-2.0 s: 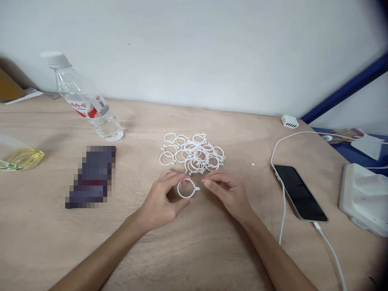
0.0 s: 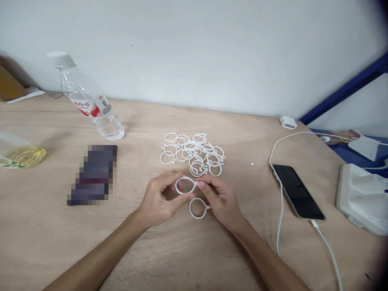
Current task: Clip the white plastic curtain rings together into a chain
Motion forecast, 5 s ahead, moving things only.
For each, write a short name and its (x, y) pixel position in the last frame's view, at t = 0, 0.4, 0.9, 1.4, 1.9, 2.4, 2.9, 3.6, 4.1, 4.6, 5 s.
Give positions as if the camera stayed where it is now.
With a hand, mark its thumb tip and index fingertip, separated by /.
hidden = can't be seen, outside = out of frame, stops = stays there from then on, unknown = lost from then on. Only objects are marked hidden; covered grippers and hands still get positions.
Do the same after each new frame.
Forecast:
white plastic curtain ring: (185, 185) (190, 189) (191, 205) stops
white plastic curtain ring: hidden (197, 169) (198, 168) (192, 187) (191, 192) (192, 193) (192, 199) (190, 217) (189, 222) stops
white plastic curtain ring: hidden hidden hidden (215, 168) (215, 168) (215, 168) (215, 168) (223, 169) (203, 175) (188, 185) (187, 189)
left hand: (195, 194)/(189, 190) (194, 199)/(196, 180) (202, 212)/(204, 191) (196, 199)/(192, 166) (194, 201)/(199, 179) (194, 202)/(202, 183) (198, 207)/(203, 191) (200, 208)/(206, 200) (198, 202)/(196, 170) (194, 195)/(191, 175) (195, 198)/(189, 185)
right hand: (199, 182)/(193, 185) (209, 173)/(202, 169) (198, 169)/(200, 168) (204, 187)/(201, 188) (202, 195)/(197, 189) (201, 195)/(197, 194) (210, 180)/(202, 174) (219, 171)/(219, 173) (210, 177)/(207, 182) (198, 187)/(195, 188) (200, 186)/(196, 189)

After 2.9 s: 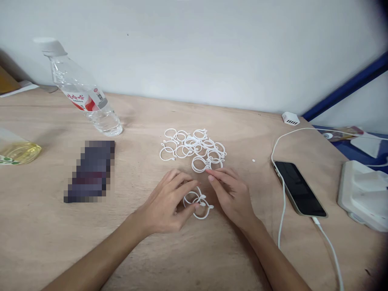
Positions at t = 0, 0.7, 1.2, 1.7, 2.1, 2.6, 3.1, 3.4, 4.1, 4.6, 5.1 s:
white plastic curtain ring: (192, 196) (190, 216) (190, 220) stops
white plastic curtain ring: (216, 165) (224, 165) (203, 172) (188, 182) (187, 186) (194, 193) stops
white plastic curtain ring: hidden hidden hidden (199, 163) (199, 163) (199, 163) (202, 165) (189, 173) (187, 179) (190, 188) (184, 175)
white plastic curtain ring: hidden hidden hidden hidden hidden hidden hidden (202, 166) (202, 166) (201, 165) (192, 173)
left hand: (198, 205)/(203, 188) (200, 205)/(206, 197) (198, 200)/(196, 166) (194, 192)/(192, 171) (195, 195)/(189, 182) (199, 203)/(198, 186) (201, 201)/(199, 186) (194, 187)/(189, 157) (192, 188)/(193, 170) (194, 196)/(199, 178) (192, 185)/(195, 171)
right hand: (211, 177)/(202, 171) (219, 168)/(219, 170) (211, 174)/(207, 179) (198, 184)/(195, 185) (201, 183)/(197, 186) (209, 171)/(203, 162) (207, 170)/(200, 168) (200, 181)/(190, 181) (200, 178)/(194, 179) (210, 171)/(211, 164) (202, 177)/(199, 172)

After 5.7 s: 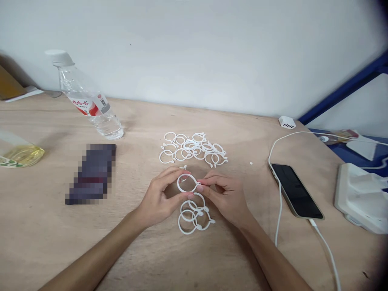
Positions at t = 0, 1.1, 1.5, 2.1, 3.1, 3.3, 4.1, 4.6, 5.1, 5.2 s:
white plastic curtain ring: (187, 183) (194, 202) (194, 200) (194, 200) (194, 200) (194, 200) (194, 200) hidden hidden hidden
white plastic curtain ring: (210, 159) (210, 159) (213, 158) (184, 182) (179, 196) (179, 196) (179, 196) (179, 196) hidden hidden
white plastic curtain ring: (166, 157) (166, 157) (166, 157) (166, 157) (172, 164) (183, 171) (186, 184) (184, 198) hidden hidden
white plastic curtain ring: hidden hidden hidden hidden hidden hidden (182, 153) (181, 155) (187, 171) (188, 176)
left hand: (194, 193)/(192, 176) (194, 201)/(189, 213) (188, 189)/(191, 197) (192, 190)/(191, 173) (169, 170)/(171, 171) (178, 180)/(181, 179) (187, 191)/(191, 177) (178, 169)/(181, 156) (183, 178)/(185, 179) (185, 181)/(188, 178)
right hand: (198, 187)/(196, 184) (210, 168)/(216, 166) (217, 164)/(216, 164) (195, 182)/(192, 180) (203, 178)/(198, 179) (201, 179)/(194, 175) (198, 181)/(192, 183) (195, 188)/(189, 194) (203, 176)/(197, 172) (202, 177)/(195, 172)

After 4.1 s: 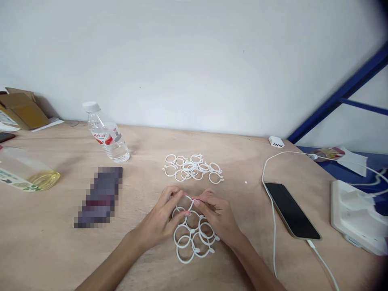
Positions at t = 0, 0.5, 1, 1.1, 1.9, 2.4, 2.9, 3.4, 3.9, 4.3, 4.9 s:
white plastic curtain ring: (185, 205) (184, 219) hidden hidden hidden hidden hidden hidden hidden hidden hidden
white plastic curtain ring: (181, 175) (181, 176) (185, 192) (186, 197) (188, 202) (188, 225) hidden hidden hidden hidden hidden
white plastic curtain ring: hidden hidden hidden hidden hidden (187, 175) (180, 188) (186, 196) (186, 196) (183, 192) (186, 196)
left hand: (186, 211)/(190, 198) (178, 190)/(181, 177) (182, 198)/(184, 199) (184, 202)/(187, 198) (189, 209)/(188, 203) (183, 189)/(186, 179) (181, 193)/(183, 193) (184, 202)/(187, 204) (184, 198)/(184, 200) (180, 199)/(184, 200) (186, 203)/(189, 186)
right hand: (196, 201)/(190, 203) (194, 208)/(188, 214) (201, 196)/(195, 192) (199, 197)/(194, 193) (198, 201)/(193, 205) (193, 211)/(187, 215) (201, 196)/(195, 195) (200, 195)/(194, 193) (201, 194)/(194, 190) (196, 199)/(193, 194) (198, 197)/(196, 188)

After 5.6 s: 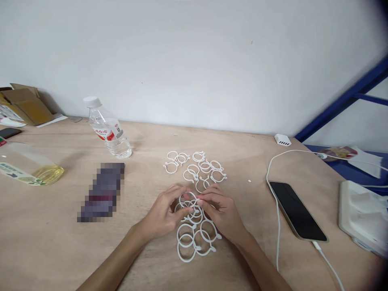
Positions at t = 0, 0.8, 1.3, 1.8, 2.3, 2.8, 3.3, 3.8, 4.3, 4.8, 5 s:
white plastic curtain ring: (202, 185) (202, 185) (187, 198) (191, 204) (189, 203) (189, 208) hidden hidden hidden hidden hidden
white plastic curtain ring: hidden hidden (212, 185) (212, 185) (212, 185) (212, 185) (191, 195) (192, 196) (195, 202) (188, 206) (189, 206)
left hand: (194, 208)/(196, 196) (195, 205)/(198, 196) (192, 202)/(194, 189) (197, 214)/(196, 194) (193, 209)/(199, 196) (196, 215)/(200, 201) (194, 203)/(198, 199) (197, 206)/(202, 199) (196, 208)/(197, 198) (192, 209)/(189, 206) (196, 211)/(191, 201)
right hand: (199, 198)/(195, 202) (205, 191)/(201, 192) (209, 194)/(204, 195) (204, 194)/(201, 197) (201, 197)/(197, 206) (212, 189)/(211, 185) (195, 205)/(191, 209) (195, 209)/(188, 208) (194, 206)/(189, 211) (198, 200)/(193, 204) (200, 198)/(195, 200)

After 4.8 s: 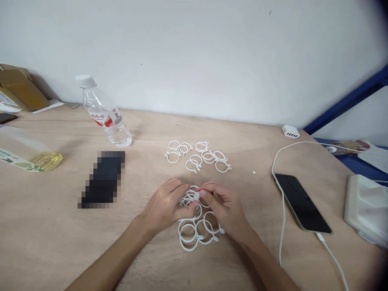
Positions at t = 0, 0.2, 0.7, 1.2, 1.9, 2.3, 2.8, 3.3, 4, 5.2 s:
white plastic curtain ring: (191, 196) (191, 196) (192, 199) (193, 209) hidden hidden hidden hidden hidden hidden
white plastic curtain ring: (192, 166) (192, 166) (192, 166) (192, 166) (185, 172) (189, 174) (190, 175) (192, 179) (192, 185) (188, 185)
white plastic curtain ring: (196, 161) (196, 161) (196, 161) (196, 161) (194, 169) (193, 178) (209, 172) (209, 172) (209, 172) (196, 186)
left hand: (194, 199)/(191, 196) (199, 201)/(194, 191) (196, 202)/(192, 198) (185, 179)/(191, 171) (186, 175)/(184, 178) (189, 176)/(187, 180) (189, 180)/(191, 176) (196, 188)/(193, 179) (196, 193)/(195, 182) (195, 191)/(195, 177)
right hand: (202, 190)/(196, 194) (204, 188)/(198, 190) (202, 191)/(200, 199) (199, 200)/(196, 206) (209, 183)/(206, 188) (203, 188)/(194, 179) (211, 178)/(210, 168) (206, 184)/(199, 178) (209, 184)/(202, 184) (206, 186)/(200, 182)

